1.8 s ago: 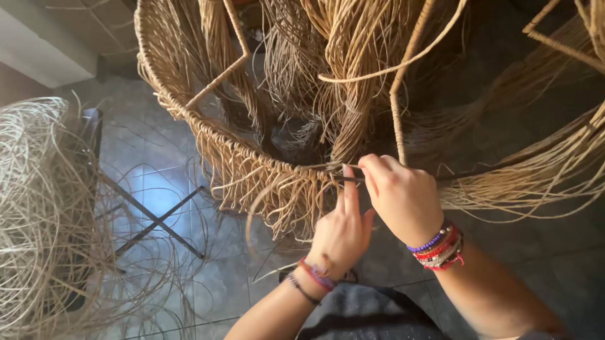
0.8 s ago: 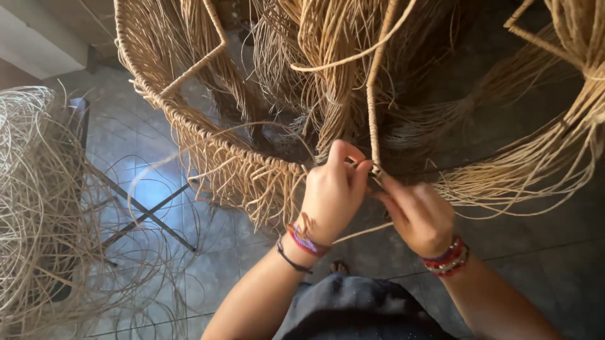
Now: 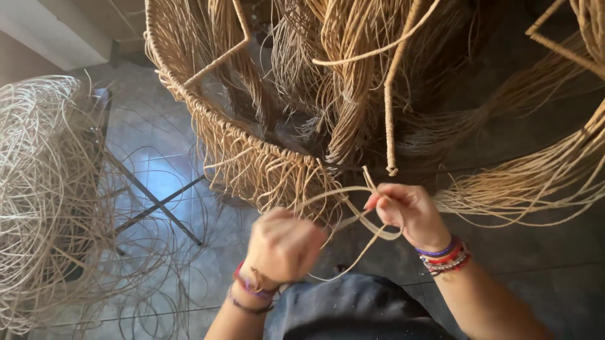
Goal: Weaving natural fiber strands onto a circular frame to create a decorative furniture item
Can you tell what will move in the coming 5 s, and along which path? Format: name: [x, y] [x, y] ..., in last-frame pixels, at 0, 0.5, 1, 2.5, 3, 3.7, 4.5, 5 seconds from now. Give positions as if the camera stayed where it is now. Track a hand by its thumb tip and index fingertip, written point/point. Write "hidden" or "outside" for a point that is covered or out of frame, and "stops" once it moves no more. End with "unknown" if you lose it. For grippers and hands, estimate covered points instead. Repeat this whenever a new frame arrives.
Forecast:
tan fiber strand: [371, 203] [373, 214] [373, 194] [353, 208] [368, 196] [348, 206] [327, 111] [284, 100]
left hand: [307, 230]/[311, 249] [350, 199]/[349, 194] [344, 195]/[350, 180] [281, 188]/[288, 175] [363, 194]/[357, 179] [286, 196]/[301, 186] [332, 130]/[330, 166] [291, 111]/[305, 145]
right hand: [381, 200]/[369, 210] [378, 203]/[366, 194] [377, 208]/[364, 205] [374, 206]/[359, 207] [371, 208]/[359, 209] [368, 205]/[352, 199] [369, 203]/[375, 203] [365, 218]/[364, 212]

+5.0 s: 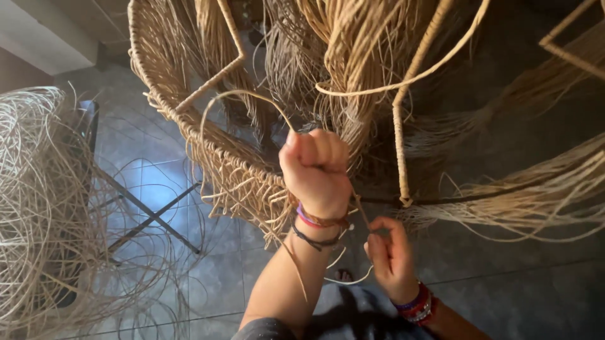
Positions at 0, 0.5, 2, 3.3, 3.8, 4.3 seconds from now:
tan fiber strand: [284, 117] [346, 219] hidden hidden hidden hidden
tan fiber strand: hidden hidden hidden [42, 179] [6, 177] [16, 175]
left hand: [293, 134]/[309, 169] [345, 261]/[349, 275] [106, 281]/[113, 282] [31, 194]/[56, 188] outside outside/[7, 185]
right hand: [372, 235]/[370, 228] [357, 250]/[345, 234] [160, 309]/[137, 305] [19, 173]/[15, 172] [24, 157]/[25, 166] outside

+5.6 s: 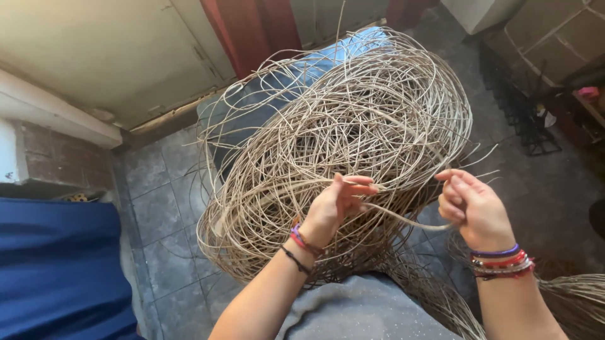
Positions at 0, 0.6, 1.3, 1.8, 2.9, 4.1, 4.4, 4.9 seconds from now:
tan fiber strand: [402, 219] [392, 247] [378, 207] [369, 191] [361, 293] outside outside outside
left hand: [340, 174]/[371, 184] [376, 219]/[360, 232] [346, 204]/[337, 201] [331, 188]/[315, 186] [340, 265]/[341, 254] outside outside outside
right hand: [451, 179]/[439, 178] [389, 163]/[374, 146] [416, 183]/[412, 169] [409, 226]/[404, 214] [379, 325]/[363, 326] outside outside outside

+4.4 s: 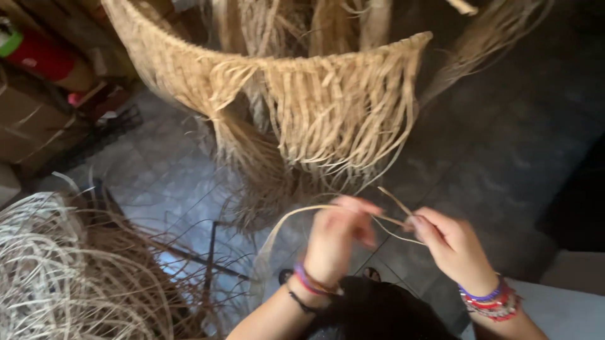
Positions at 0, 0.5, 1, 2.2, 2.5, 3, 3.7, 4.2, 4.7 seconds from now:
tan fiber strand: [388, 220] [472, 209] [510, 187] [497, 98] [504, 103] [486, 87] [455, 116] [454, 119] [468, 110]
left hand: [360, 206]/[374, 218] [424, 190]/[440, 202] [501, 166]/[503, 149] [470, 80]/[447, 47] [500, 112]/[491, 110] [499, 115]/[484, 92] [420, 169]/[423, 161] [431, 156]/[429, 157] [462, 121]/[456, 124]
right hand: [417, 221]/[413, 233] [521, 227]/[507, 239] [537, 193]/[516, 203] [530, 91]/[524, 102] [512, 95]/[516, 100] [495, 105]/[504, 103] [494, 87]/[498, 92] [485, 93]/[485, 100] [487, 102]/[489, 102]

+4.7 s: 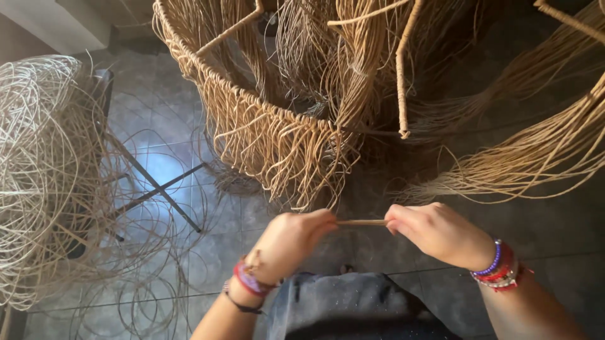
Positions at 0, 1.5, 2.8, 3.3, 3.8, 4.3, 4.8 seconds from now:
tan fiber strand: [361, 223] [358, 143] [392, 144] [372, 174] [377, 183] [377, 168] [364, 177]
left hand: [336, 227]/[332, 227] [369, 165]/[360, 149] [378, 183]/[382, 169] [316, 205]/[302, 202] [348, 159]/[358, 145] [374, 172]/[368, 136] [320, 168]/[323, 146]
right hand: [393, 229]/[396, 232] [375, 145]/[376, 127] [393, 178]/[383, 176] [390, 183]/[379, 180] [386, 177]/[374, 186] [382, 185]/[370, 194] [383, 183]/[372, 191]

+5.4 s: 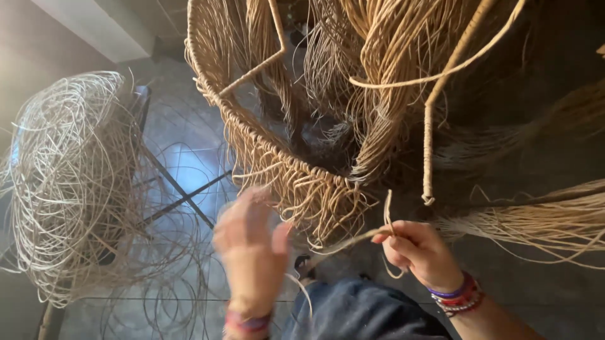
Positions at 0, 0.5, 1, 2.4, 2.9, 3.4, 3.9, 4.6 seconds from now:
tan fiber strand: [369, 235] [368, 208] [296, 130] [346, 269] [209, 299] hidden hidden hidden
left hand: [293, 226]/[273, 196] [346, 172]/[368, 186] [326, 142]/[334, 174] [344, 242]/[345, 250] [209, 252]/[208, 251] [42, 274]/[54, 276] [16, 204]/[10, 192] [48, 157]/[79, 149]
right hand: [391, 239]/[376, 242] [389, 235]/[390, 231] [390, 243]/[377, 236] [371, 205]/[398, 205] [249, 288]/[224, 279] [71, 286]/[64, 278] [46, 200]/[31, 192] [67, 162]/[75, 160]

